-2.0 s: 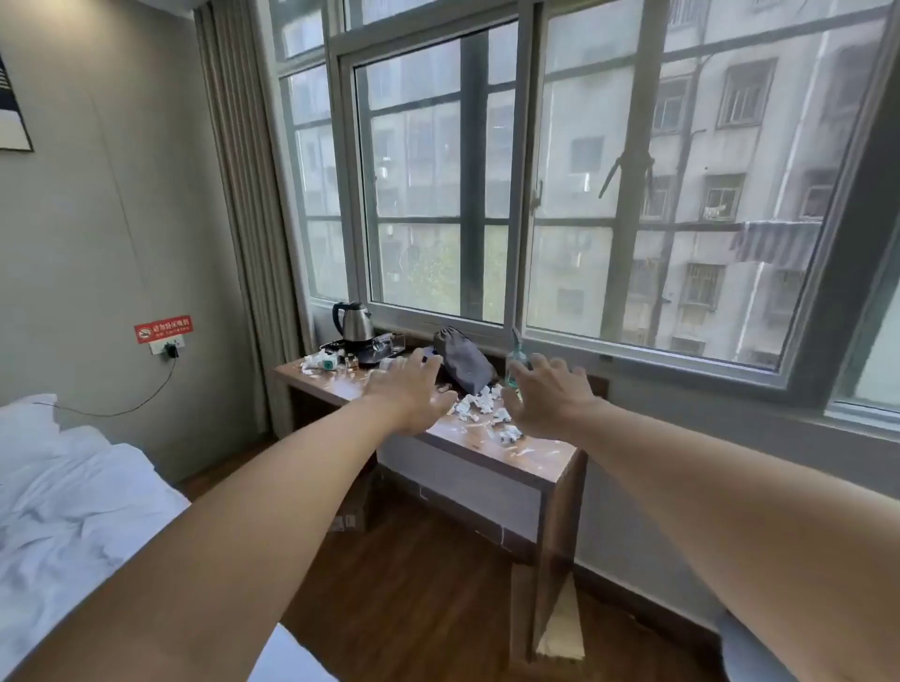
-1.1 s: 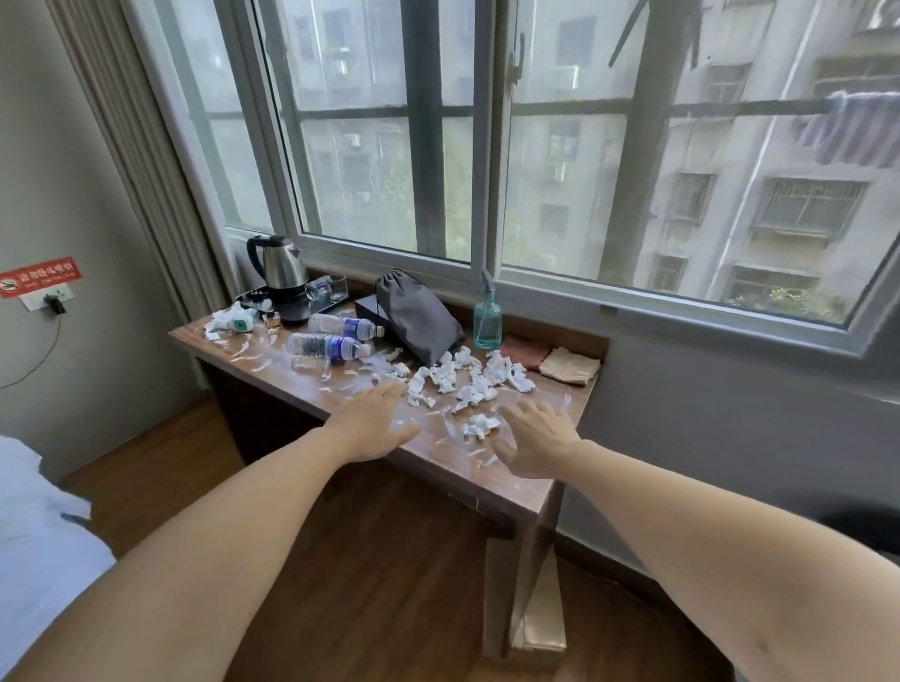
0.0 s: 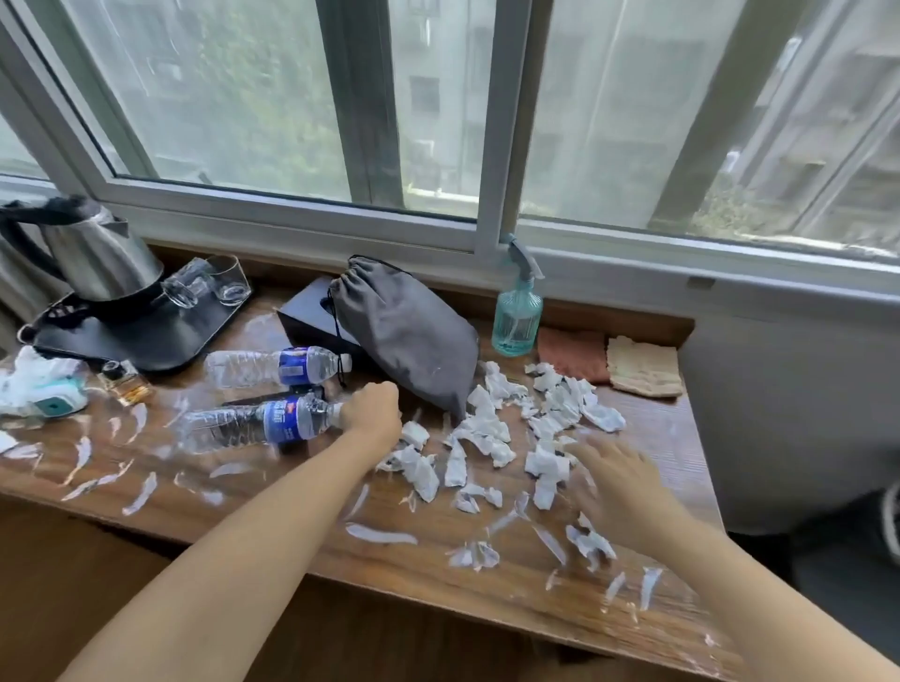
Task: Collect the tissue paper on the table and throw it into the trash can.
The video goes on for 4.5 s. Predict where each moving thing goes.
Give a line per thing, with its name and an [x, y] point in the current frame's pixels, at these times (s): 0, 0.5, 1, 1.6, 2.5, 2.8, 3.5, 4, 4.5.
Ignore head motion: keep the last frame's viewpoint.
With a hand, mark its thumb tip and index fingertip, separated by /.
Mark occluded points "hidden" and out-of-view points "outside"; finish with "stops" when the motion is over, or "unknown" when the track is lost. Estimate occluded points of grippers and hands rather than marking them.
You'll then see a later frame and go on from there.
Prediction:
pile of crumpled white tissues: [499, 433] [513, 441] [519, 441] [519, 460] [526, 462] [525, 464] [535, 474] [531, 478] [504, 480]
left hand: [390, 411]/[388, 403] [436, 467]/[434, 433] [470, 431]/[477, 420] [501, 386]/[504, 381] [466, 474]/[483, 445] [447, 475]/[478, 449] [489, 493]/[494, 449] [504, 520]/[510, 448] [481, 495]/[503, 471]
right hand: [574, 476]/[565, 448] [603, 480]/[591, 448] [524, 425]/[543, 362] [543, 398]/[543, 398] [566, 413]/[568, 397] [538, 409]/[537, 395] [578, 453]/[580, 454] [586, 535]/[555, 461] [528, 502]/[533, 479]

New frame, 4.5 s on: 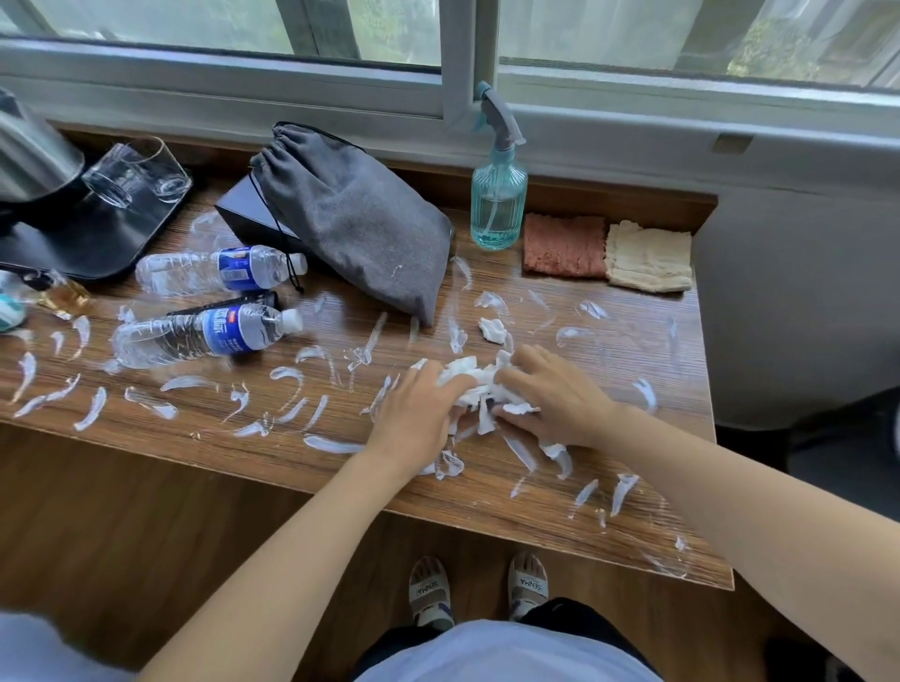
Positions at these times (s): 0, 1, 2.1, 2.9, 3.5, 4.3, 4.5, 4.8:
pile of crumpled white tissues: [478, 388] [532, 403] outside outside outside outside stops
left hand: [446, 406]/[472, 380] [486, 386]/[506, 375] [899, 497]/outside outside outside outside outside outside
right hand: [499, 411]/[506, 387] [553, 431]/[553, 418] outside outside outside outside outside outside

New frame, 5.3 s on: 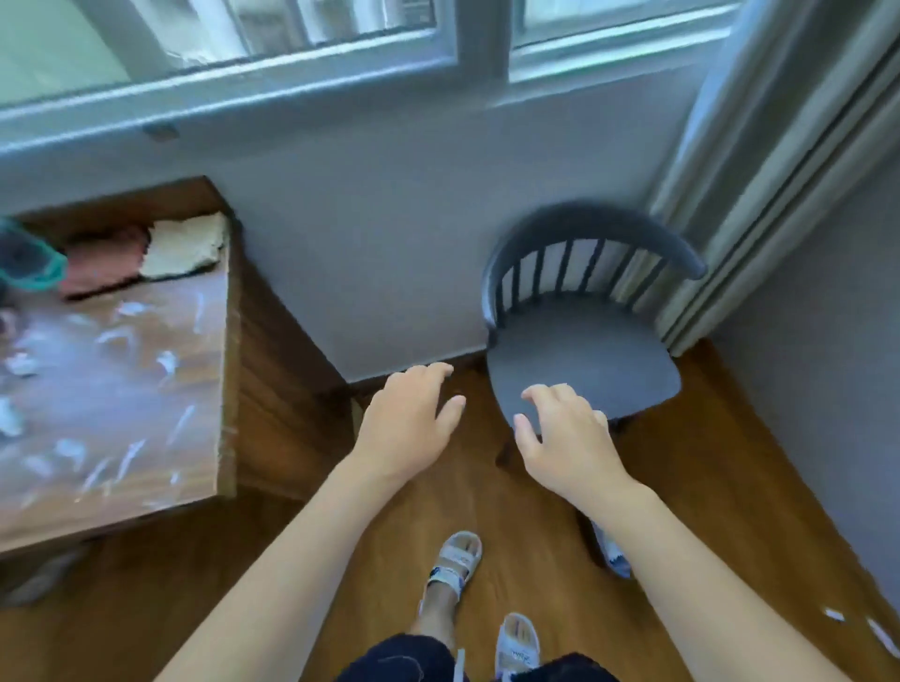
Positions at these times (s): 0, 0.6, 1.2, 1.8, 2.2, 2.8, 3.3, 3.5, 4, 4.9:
crumpled white tissue piece: [8, 418] [8, 418] [14, 415] outside outside outside outside outside outside hidden
small white tissue scrap: [20, 364] [20, 364] [20, 364] [14, 363] outside outside outside outside outside outside
left hand: [461, 394]/[449, 364] [27, 491]/[30, 460] outside/[11, 413] outside outside outside outside outside outside outside
right hand: [517, 412]/[523, 393] [142, 463]/[158, 442] outside outside/[11, 361] outside outside outside outside outside outside

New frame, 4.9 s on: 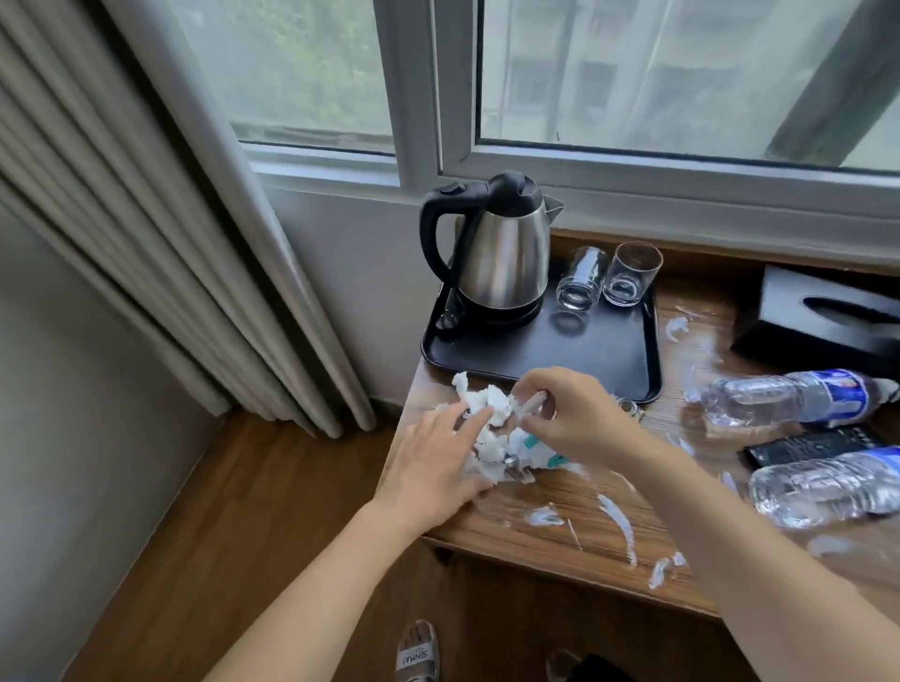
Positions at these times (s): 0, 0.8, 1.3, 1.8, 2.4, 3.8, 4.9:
clump of torn white tissues: [489, 422] [469, 430] [479, 422] [528, 400] [529, 397] [745, 504] outside
left hand: [492, 474]/[492, 401] [436, 478]/[477, 400] [461, 435]/[468, 413] [439, 439]/[467, 430] [396, 399]/[406, 393] [710, 483]/[737, 486] outside
right hand: [526, 413]/[514, 396] [500, 445]/[470, 404] [493, 411]/[491, 409] [548, 406]/[551, 404] [550, 405]/[552, 403] [802, 548]/[813, 546] outside

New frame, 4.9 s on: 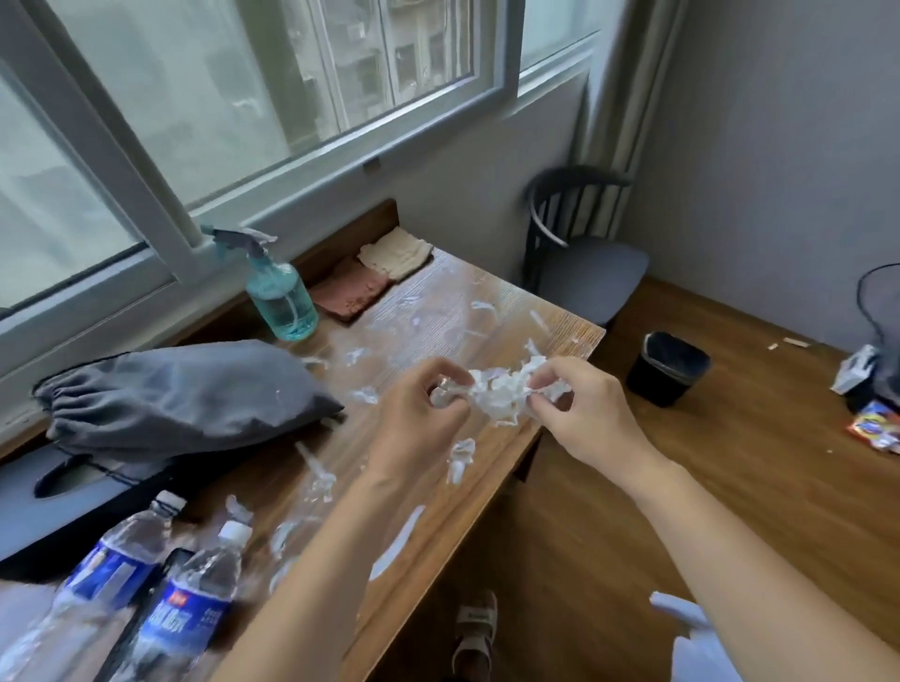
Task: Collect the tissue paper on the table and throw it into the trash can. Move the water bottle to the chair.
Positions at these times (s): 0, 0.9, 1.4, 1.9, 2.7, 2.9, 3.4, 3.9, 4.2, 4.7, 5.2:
clump of torn white tissues: [499, 391] [699, 253] [732, 250] [701, 314] [667, 366] stops
left hand: [462, 401]/[474, 384] [714, 226]/[719, 215] [729, 219]/[738, 210] [699, 290]/[706, 282] [687, 325]/[683, 321] [696, 291]/[693, 288] [677, 201]/[670, 197] [629, 190]/[609, 187] [605, 222]/[580, 220] [511, 350]/[480, 351] [402, 495]/[361, 496]
right hand: [531, 398]/[533, 391] [738, 238]/[743, 230] [766, 231]/[766, 222] [729, 301]/[725, 290] [701, 333]/[696, 326] [711, 299]/[706, 291] [702, 201]/[695, 195] [647, 182]/[630, 179] [626, 199]/[603, 198] [536, 311]/[509, 311] [424, 448]/[390, 446]

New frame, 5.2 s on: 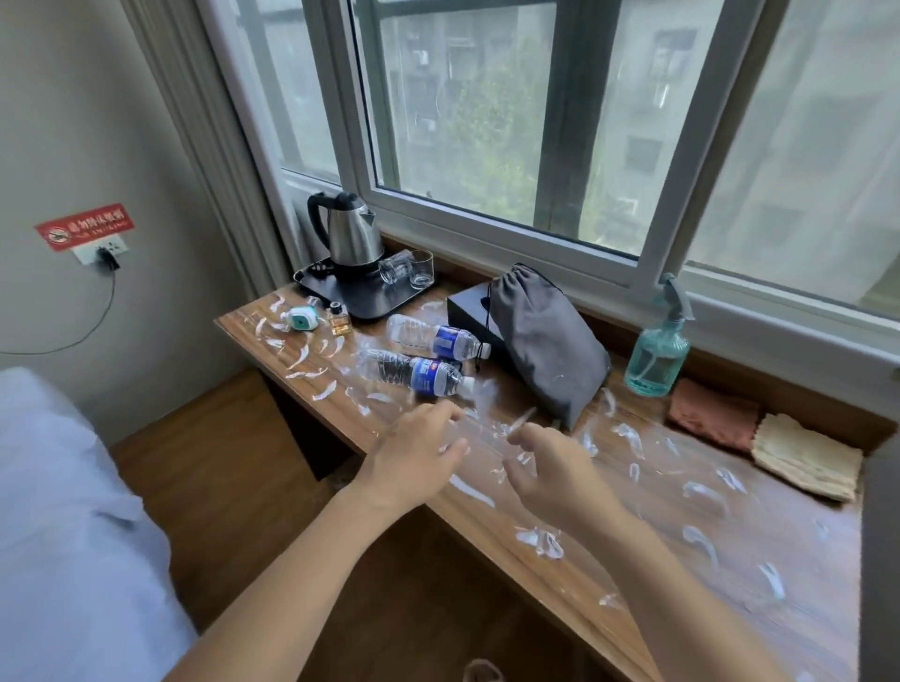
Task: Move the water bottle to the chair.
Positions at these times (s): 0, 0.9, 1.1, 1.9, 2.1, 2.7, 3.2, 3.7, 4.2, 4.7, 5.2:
water bottle with blue label: [436, 339] [441, 338] [443, 343] [384, 276] [352, 277] [334, 287] [435, 330] [674, 524] outside outside outside
water bottle with blue label: [415, 374] [417, 373] [416, 372] [364, 308] [350, 306] [355, 317] [451, 350] [777, 612] outside hidden outside
left hand: [464, 435]/[464, 413] [437, 334]/[457, 312] [433, 347]/[454, 327] [385, 291]/[384, 258] [353, 292]/[349, 260] [335, 302]/[332, 268] [425, 355]/[435, 306] [668, 576]/[691, 488] outside outside outside
right hand: [505, 455]/[506, 434] [460, 387]/[462, 379] [450, 391]/[460, 377] [383, 297]/[395, 286] [347, 300]/[366, 283] [339, 332]/[361, 310] [440, 375]/[478, 364] [713, 604]/[825, 627] outside unknown

